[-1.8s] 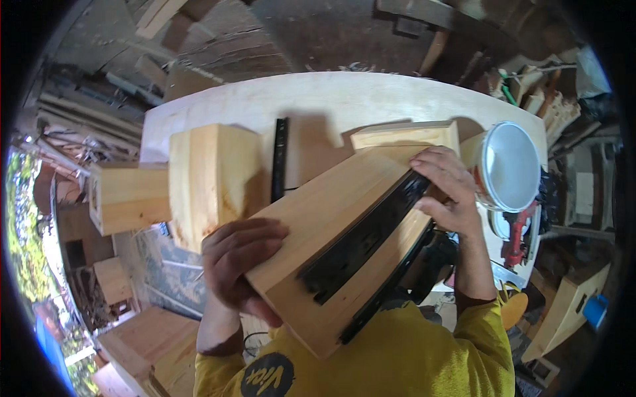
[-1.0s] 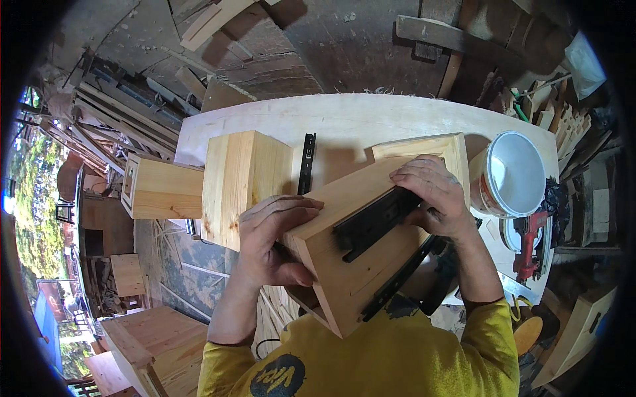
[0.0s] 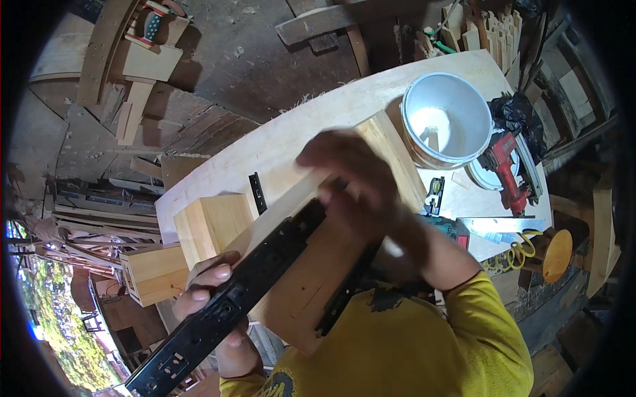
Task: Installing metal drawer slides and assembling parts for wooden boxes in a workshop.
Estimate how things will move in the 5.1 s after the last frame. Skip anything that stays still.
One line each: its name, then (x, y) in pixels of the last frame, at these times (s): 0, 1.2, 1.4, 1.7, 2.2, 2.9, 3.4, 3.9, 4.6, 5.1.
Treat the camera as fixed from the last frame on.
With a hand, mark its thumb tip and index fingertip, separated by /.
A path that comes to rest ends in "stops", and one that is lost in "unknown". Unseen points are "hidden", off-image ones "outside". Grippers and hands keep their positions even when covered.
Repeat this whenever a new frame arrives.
wooden drawer with black slide rails: (313, 253) (298, 244) (291, 249) (293, 251) (288, 253) (291, 251) (283, 259) (296, 260) stops
black metal drawer slide: (224, 308) (237, 268) (240, 267) (241, 268) (244, 264) (260, 255) (262, 258) (284, 244) (292, 233) (291, 232)
left hand: (236, 348)/(196, 291) (239, 312)/(204, 259) (237, 313)/(204, 258) (238, 314)/(207, 261) (233, 323)/(198, 265) (204, 361)/(196, 278) (199, 349)/(202, 277) (234, 306)/(214, 274) (238, 291)/(219, 264) (226, 300)/(218, 268)
right hand: (319, 197)/(298, 172) (340, 194)/(314, 175) (337, 199)/(314, 175) (337, 197)/(314, 174) (337, 193)/(313, 172) (347, 172)/(332, 163) (350, 167)/(336, 160) (365, 163)/(338, 156) (362, 164)/(339, 157) (350, 151)/(342, 152)

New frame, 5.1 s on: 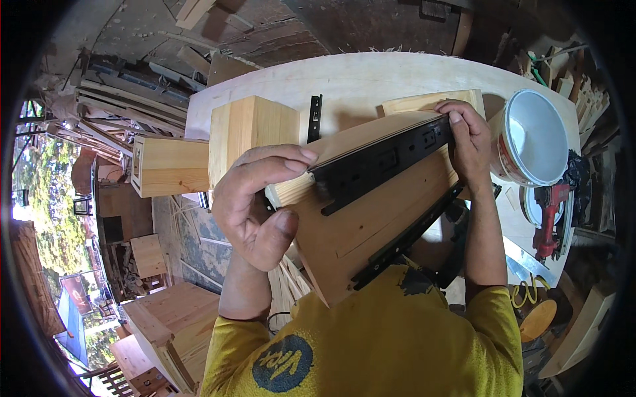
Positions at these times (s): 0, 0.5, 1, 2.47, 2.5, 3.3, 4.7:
wooden drawer with black slide rails: (378, 197) (384, 194) (387, 193) (392, 200) (391, 200) (387, 197) (447, 94)
black metal drawer slide: (383, 161) (384, 161) (391, 152) (401, 159) (401, 159) (397, 156) hidden
left hand: (291, 213)/(291, 166) (300, 214)/(294, 165) (304, 204)/(302, 155) (318, 241)/(282, 142) (321, 242)/(283, 143) (310, 210)/(288, 139) (485, 6)/outside
right hand: (455, 113)/(444, 111) (456, 111)/(446, 108) (458, 110)/(447, 107) (463, 115)/(451, 111) (463, 115)/(451, 111) (458, 111)/(447, 109) (531, 64)/(515, 47)

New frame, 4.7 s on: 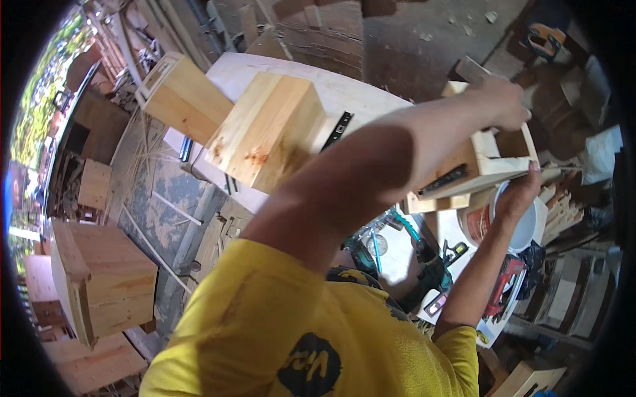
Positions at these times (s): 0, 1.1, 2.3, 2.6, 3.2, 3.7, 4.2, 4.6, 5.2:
wooden drawer with black slide rails: (472, 159) (456, 157) stops
open-ended pine box: (266, 131) (266, 131) (266, 131) (266, 131) (266, 131) (266, 131) (266, 131) (272, 121) (282, 97)
left hand: (526, 118)/(511, 101) (239, 237)/(245, 233) (238, 240)/(243, 240) (235, 240)/(240, 240) (236, 239)/(242, 239) (235, 238)/(241, 238) (241, 182)/(255, 181) (242, 134)/(257, 138) (265, 50)/(270, 72)
right hand: (533, 163)/(526, 150) (449, 178)/(459, 173) (324, 261)/(323, 262) (313, 272)/(313, 274) (319, 287)/(320, 285) (312, 287)/(315, 285) (313, 287)/(318, 284) (317, 292)/(320, 288) (323, 295)/(321, 290)

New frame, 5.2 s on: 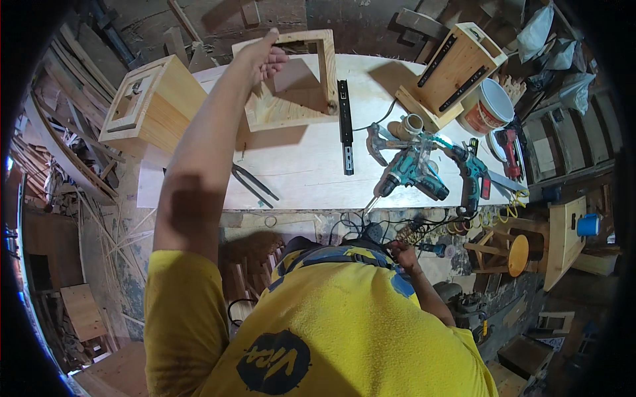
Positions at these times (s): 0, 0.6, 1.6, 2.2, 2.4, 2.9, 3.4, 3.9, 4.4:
open-ended pine box: (290, 79) (295, 64) stops
left hand: (278, 29)/(282, 53) (284, 13)/(285, 39) (282, 16)/(283, 42) stops
right hand: (396, 251)/(391, 249) (395, 262)/(391, 263) stops

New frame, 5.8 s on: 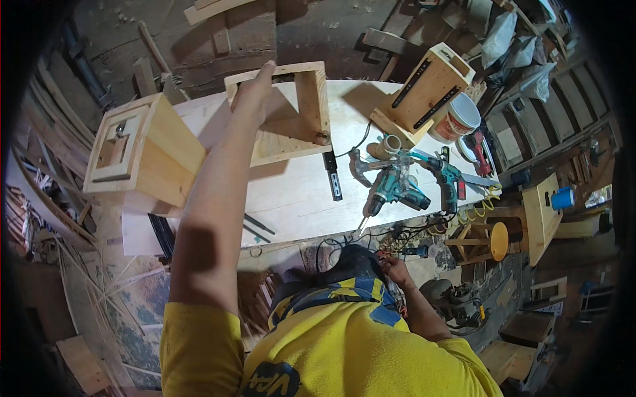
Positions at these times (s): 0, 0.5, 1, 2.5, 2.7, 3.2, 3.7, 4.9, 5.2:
open-ended pine box: (283, 112) (267, 109) (271, 107) (265, 130) (270, 141) (284, 152) (295, 178) (292, 179) (290, 174)
left hand: (272, 64)/(258, 85) (260, 57)/(247, 70) (246, 89)/(243, 87) (274, 181)/(270, 171) (275, 177)/(269, 169) (224, 205)/(242, 187) (269, 229)/(257, 211) (272, 236)/(257, 220) (273, 187)/(269, 178)
right hand: (385, 264)/(382, 264) (366, 226)/(364, 224) (355, 158)/(352, 159) (325, 140)/(331, 132) (323, 160)/(332, 151) (335, 191)/(345, 180) (351, 168)/(356, 133) (328, 163)/(321, 119) (323, 155)/(317, 118)

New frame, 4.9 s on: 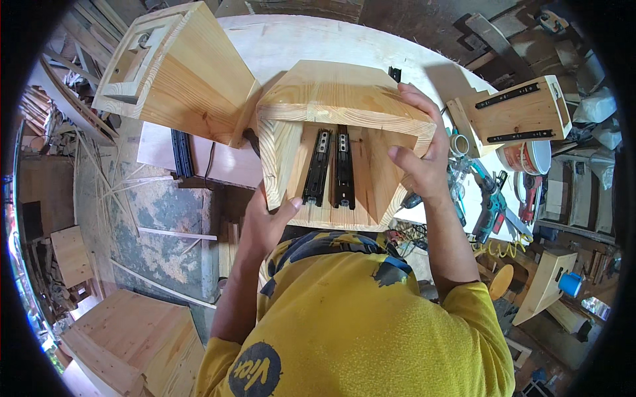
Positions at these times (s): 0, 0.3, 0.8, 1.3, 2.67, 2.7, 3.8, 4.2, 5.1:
open-ended pine box: (343, 144) (343, 141) (346, 134) (343, 114) (335, 94) (339, 95) (343, 105) (343, 105) (345, 96)
teal corded drill: (491, 203) (491, 203) (491, 203) (491, 203) (491, 203) (491, 203) (493, 209) (500, 214) (513, 265)
left hand: (295, 201)/(285, 175) (317, 165)/(315, 140) (347, 68)/(358, 64) (323, 92)/(338, 88) (357, 28)/(348, 19) (355, 30)/(348, 17) (332, 199)/(330, 174) (335, 168)/(334, 140) (328, 155)/(323, 136)
right hand: (395, 150)/(408, 94) (394, 139)/(404, 90) (424, 128)/(404, 88) (426, 83)/(411, 83) (349, 179)/(336, 178) (362, 190)/(353, 186) (481, 226)/(488, 218) (486, 229)/(488, 230) (493, 279)/(497, 274)

